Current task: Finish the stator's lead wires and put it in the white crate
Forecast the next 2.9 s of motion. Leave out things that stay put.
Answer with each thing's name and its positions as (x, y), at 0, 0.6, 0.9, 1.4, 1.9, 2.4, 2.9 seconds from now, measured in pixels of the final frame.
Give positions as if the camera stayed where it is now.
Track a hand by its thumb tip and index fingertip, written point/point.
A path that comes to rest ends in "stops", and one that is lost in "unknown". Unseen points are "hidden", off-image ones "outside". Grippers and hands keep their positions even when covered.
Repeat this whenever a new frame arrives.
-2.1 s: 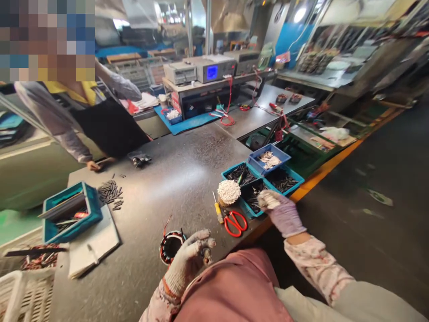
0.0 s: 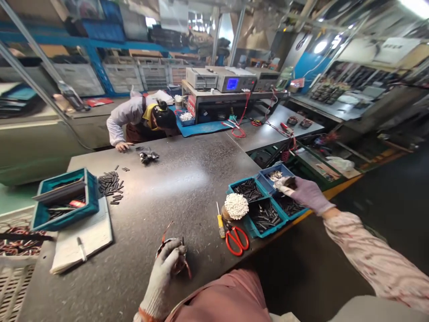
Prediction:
green and black pen: (288, 182) (168, 304) outside (177, 248) (171, 251) (207, 286) (235, 284)
left hand: (181, 249)/(179, 244) (181, 316)/(187, 299) outside outside (128, 316)/(144, 306) (196, 300)/(202, 268) (222, 275)/(224, 265)
right hand: (277, 189)/(279, 186) (177, 291)/(186, 299) (167, 294)/(184, 297) (183, 247)/(191, 243) (180, 244)/(188, 243) (207, 273)/(212, 279) (233, 289)/(229, 282)

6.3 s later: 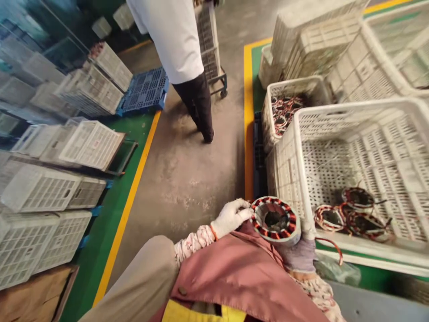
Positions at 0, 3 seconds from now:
left hand: (251, 210)/(251, 211) (242, 77)/(235, 92)
right hand: (300, 214)/(286, 210) (264, 120)/(263, 121)

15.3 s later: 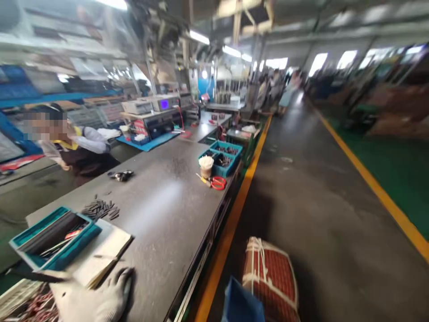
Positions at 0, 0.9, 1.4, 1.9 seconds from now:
small blue plastic bin: (241, 305) (256, 168) (232, 141) (223, 143)
right hand: (247, 272)/(249, 264) (260, 177)/(260, 176) (231, 145)/(233, 145) (220, 149)/(222, 152)

